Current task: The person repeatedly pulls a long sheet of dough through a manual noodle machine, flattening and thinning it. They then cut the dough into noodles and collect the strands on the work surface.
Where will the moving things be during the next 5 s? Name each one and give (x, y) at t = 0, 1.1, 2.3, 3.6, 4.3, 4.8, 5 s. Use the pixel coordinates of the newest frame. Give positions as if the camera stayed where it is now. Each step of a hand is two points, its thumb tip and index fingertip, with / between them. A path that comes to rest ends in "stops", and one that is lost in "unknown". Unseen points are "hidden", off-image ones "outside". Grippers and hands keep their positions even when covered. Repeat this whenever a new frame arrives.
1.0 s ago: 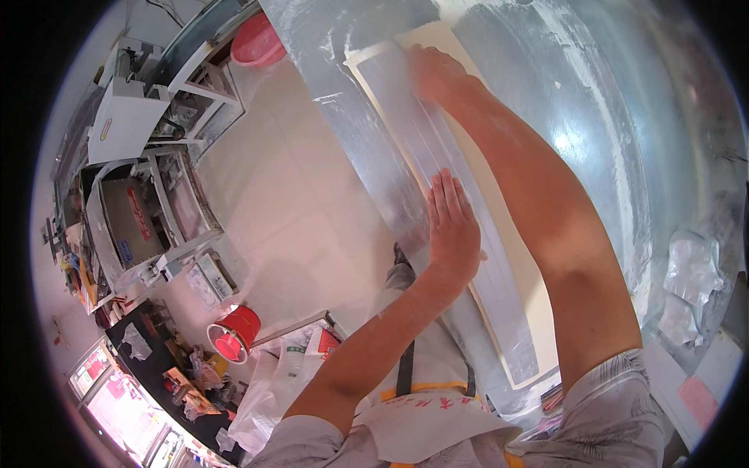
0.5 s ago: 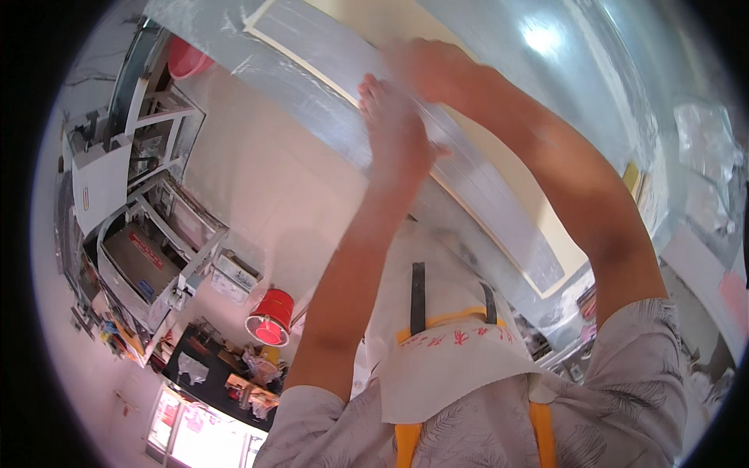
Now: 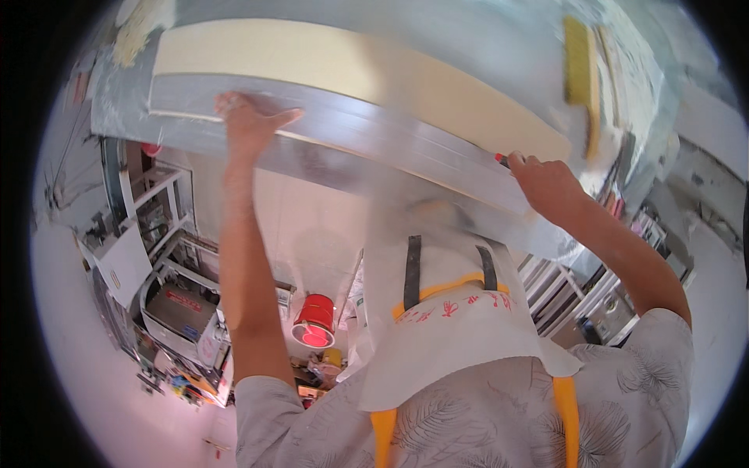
long metal straightedge: (345, 124) (421, 149) (456, 111) (392, 68) (371, 61) (363, 59) (363, 55)
red and black utility knife: (504, 160) (577, 224) stops
left hand: (297, 114)/(229, 95) (283, 135)/(303, 84) (286, 81)/(322, 38) (338, 81)/(350, 32) (349, 91)/(348, 40) stops
right hand: (528, 178)/(522, 165) (528, 208)/(528, 210) (555, 167)/(549, 170) (564, 168)/(558, 174) (574, 169)/(564, 177) (577, 171)/(567, 186) (575, 178)/(568, 185)

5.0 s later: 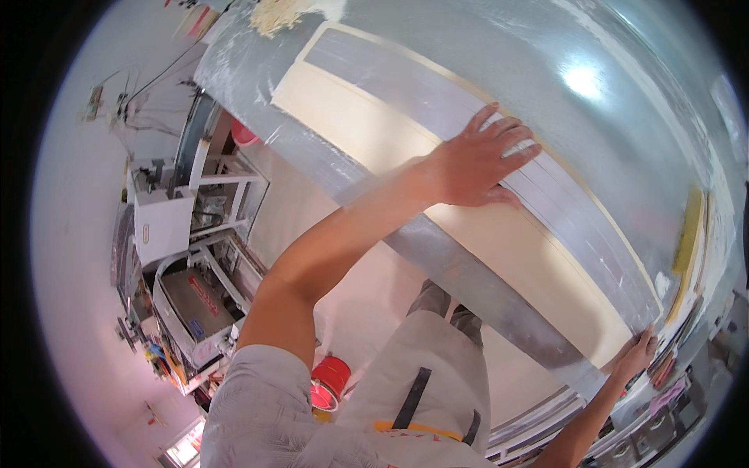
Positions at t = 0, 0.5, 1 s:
long metal straightedge: (517, 161) (576, 227) (593, 246)

